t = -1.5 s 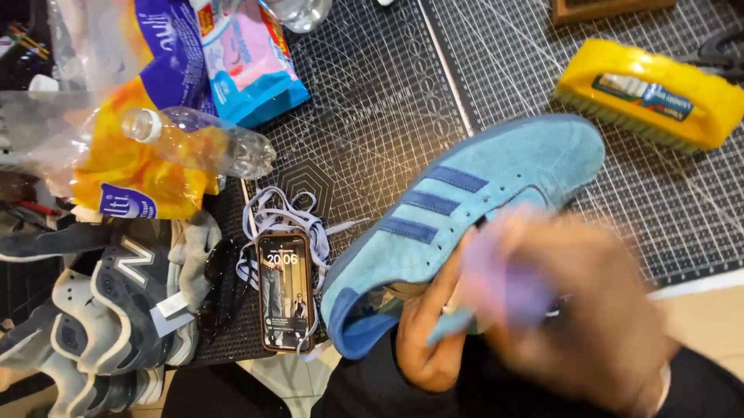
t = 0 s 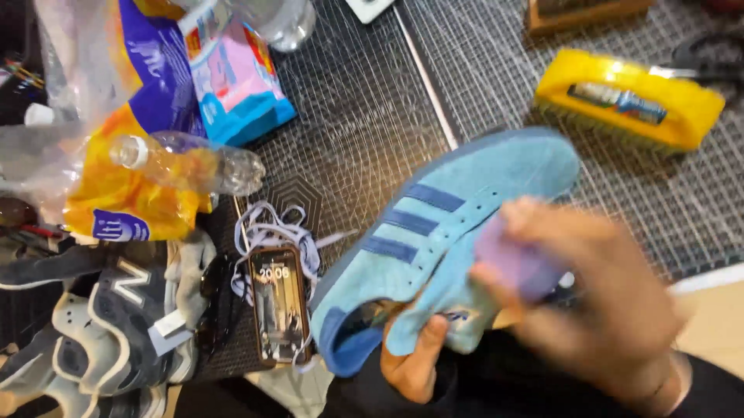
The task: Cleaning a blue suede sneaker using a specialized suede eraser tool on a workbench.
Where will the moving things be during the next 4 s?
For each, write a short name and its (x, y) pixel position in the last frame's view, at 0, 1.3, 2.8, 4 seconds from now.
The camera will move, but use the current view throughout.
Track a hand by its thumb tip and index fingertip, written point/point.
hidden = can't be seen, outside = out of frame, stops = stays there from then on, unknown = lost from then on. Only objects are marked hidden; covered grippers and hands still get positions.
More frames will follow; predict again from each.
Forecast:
blue suede sneaker: (442, 238) (431, 192) (438, 207) (428, 210)
purple suede eraser: (517, 258) (626, 193) hidden hidden
left hand: (439, 317)/(444, 284) (370, 234)/(347, 172) (384, 209)/(378, 194) (374, 202)/(378, 166)
right hand: (482, 250)/(520, 208) (578, 199)/(644, 156) (552, 318)/(458, 276) (555, 290)/(457, 259)

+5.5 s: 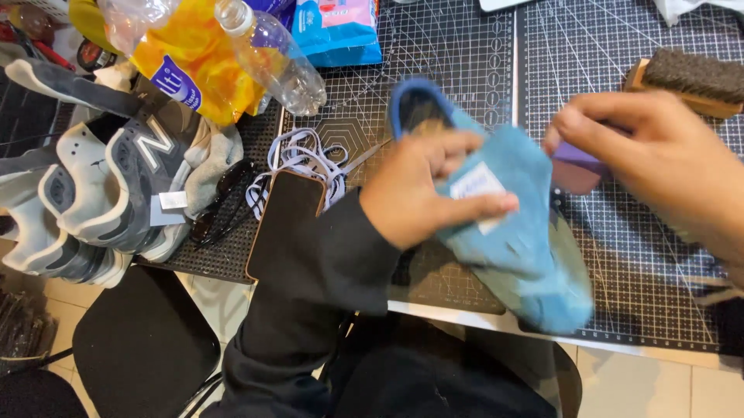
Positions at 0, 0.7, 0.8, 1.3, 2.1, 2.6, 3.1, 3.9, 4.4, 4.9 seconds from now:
blue suede sneaker: (500, 215) (484, 205) (488, 230) (518, 261) (508, 248) (503, 249) (527, 226) (518, 215) (543, 233) (564, 238)
purple suede eraser: (581, 160) (513, 202) (516, 183) (487, 191) (487, 217) (501, 187) (515, 157) (593, 320) (636, 333) (658, 331)
left hand: (512, 204)/(511, 163) (505, 228)/(509, 212) (502, 221)/(506, 201) (524, 236)/(529, 215) (495, 225)/(505, 199) (503, 229)/(513, 176) (505, 218)/(512, 177) (457, 169)/(492, 158) (471, 272)/(460, 203) (503, 253)/(486, 194)
right hand: (552, 121)/(550, 154) (507, 198)/(498, 171) (524, 196)/(500, 158) (510, 183)/(474, 160) (501, 175)/(463, 192) (506, 230)/(468, 195) (540, 149)/(514, 152) (577, 327)/(582, 290) (622, 331)/(642, 316) (666, 329)/(666, 313)

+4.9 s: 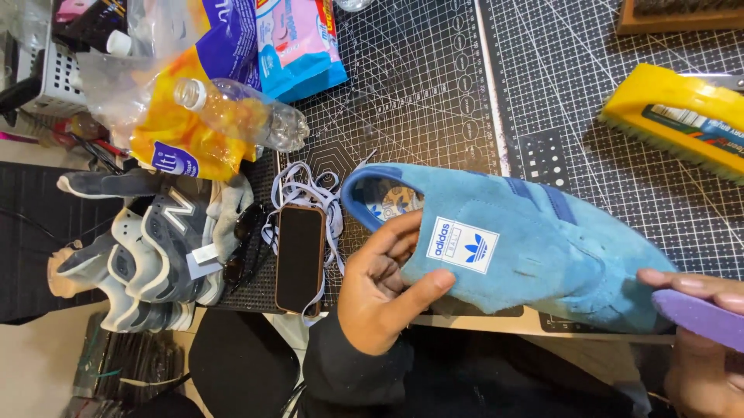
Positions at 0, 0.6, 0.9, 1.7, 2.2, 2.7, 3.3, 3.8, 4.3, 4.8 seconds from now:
blue suede sneaker: (517, 246) (516, 247) (515, 244) (475, 223) (502, 237) (517, 247) (507, 236) (516, 222) (522, 238) (479, 224)
purple suede eraser: (701, 319) (690, 309) (610, 204) (531, 298) (551, 285) (696, 213) (689, 265) (452, 299) (575, 332) (689, 362)
left hand: (445, 278)/(432, 210) (457, 260)/(450, 200) (478, 234)/(489, 168) (461, 230)/(466, 185) (465, 223)/(467, 186) (458, 316)/(450, 225) (461, 252)/(448, 278) (454, 226)/(412, 270) (444, 247)/(428, 280) (397, 246)/(409, 235)
right hand: (709, 316)/(710, 294) (680, 317)/(684, 276) (596, 226)/(579, 181) (570, 319)/(511, 263) (563, 302)/(545, 255) (682, 222)/(686, 185) (662, 272)/(670, 237) (465, 300)/(469, 273) unknown

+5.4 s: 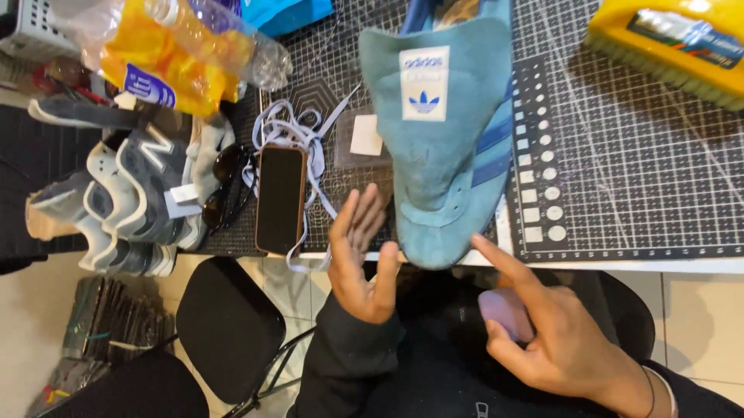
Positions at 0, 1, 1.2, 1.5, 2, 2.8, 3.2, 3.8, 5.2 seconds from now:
purple suede eraser: (506, 313) (510, 303) (493, 317) (483, 330) (468, 344) (469, 344) (494, 340) (501, 279) (397, 285)
left hand: (394, 248)/(357, 196) (412, 264)/(382, 199) (418, 281)/(389, 211) (408, 257)/(359, 195) (421, 270)/(338, 149) (437, 299)/(369, 201) (421, 262)/(367, 189) (460, 292)/(397, 210) (384, 260)/(402, 205)
right hand: (491, 324)/(475, 245) (492, 303)/(511, 170) (478, 322)/(506, 183) (467, 336)/(474, 214) (463, 350)/(459, 236) (460, 347)/(480, 241) (477, 337)/(510, 246) (475, 270)/(487, 256) (416, 272)/(399, 262)

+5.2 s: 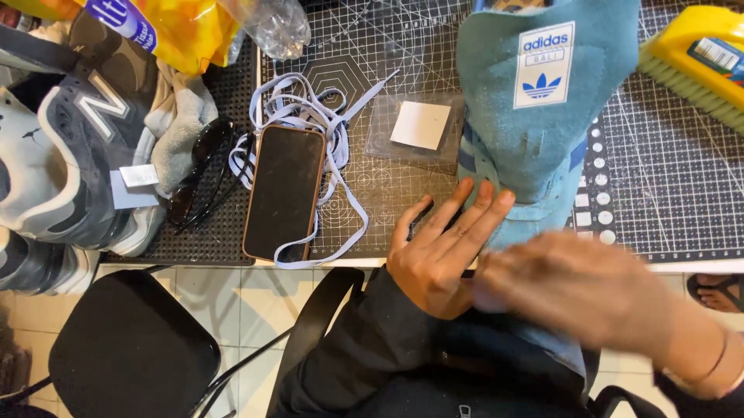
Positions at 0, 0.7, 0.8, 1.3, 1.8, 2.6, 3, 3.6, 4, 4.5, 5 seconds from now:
blue suede sneaker: (537, 122) (484, 134) (475, 127) (501, 125) (534, 119) (521, 83) (525, 75) (525, 86) (529, 10) (529, 10) (552, 13)
purple suede eraser: (488, 293) hidden hidden hidden (654, 274) (620, 234) (535, 256) (521, 261) (654, 166) (549, 174) (553, 202)
left hand: (495, 261)/(506, 199) (494, 263)/(477, 213) (452, 237)/(470, 202) (507, 259)/(499, 193) (564, 269)/(534, 206) (566, 253)/(509, 181) (533, 224)/(521, 169) (499, 197)/(484, 161) (524, 205)/(501, 178) (508, 157)/(511, 100) (524, 128)/(567, 77)
right hand: (511, 277)/(493, 265) (684, 347)/(652, 313) outside/(632, 384) (668, 333)/(642, 308) (690, 311)/(628, 275) (590, 234)/(606, 211) (544, 243)/(535, 221) (531, 258)/(510, 237) (623, 174)/(637, 147) (564, 183)/(550, 129) (560, 201)/(554, 158)

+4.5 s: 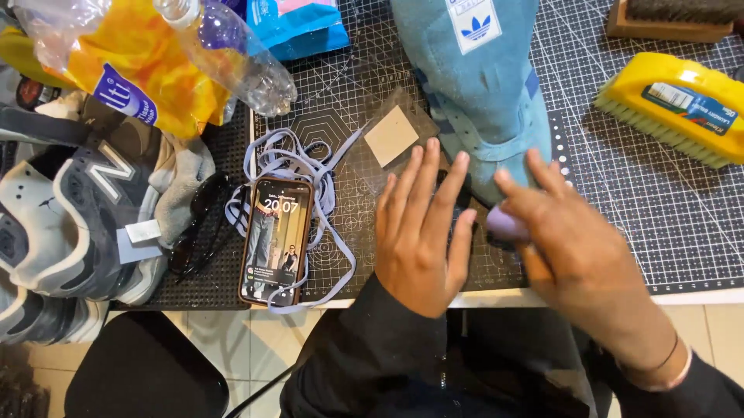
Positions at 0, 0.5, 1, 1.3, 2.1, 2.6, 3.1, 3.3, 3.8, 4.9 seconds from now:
blue suede sneaker: (479, 81) (498, 81) (506, 93) (505, 131) (502, 125) (510, 123) (516, 125) (515, 117) (512, 126) (517, 128)
purple suede eraser: (508, 224) (513, 250) (562, 269) (598, 271) (559, 197) (559, 201) (560, 203) (559, 203) (560, 210) (603, 198)
left hand: (468, 209)/(464, 162) (483, 181)/(514, 139) (479, 198)/(507, 166) (470, 228)/(492, 209) (429, 187)/(455, 178) (442, 184)/(466, 184) (451, 179)/(469, 184) (459, 177)/(469, 191) (511, 238)/(493, 215) (471, 228)/(457, 223)
right hand: (525, 230)/(503, 186) (522, 248)/(509, 211) (546, 278)/(541, 237) (576, 288)/(576, 254) (532, 209)/(497, 171) (530, 211)/(504, 172) (533, 212)/(508, 172) (533, 211)/(510, 175) (539, 212)/(513, 179) (560, 227)/(536, 179)

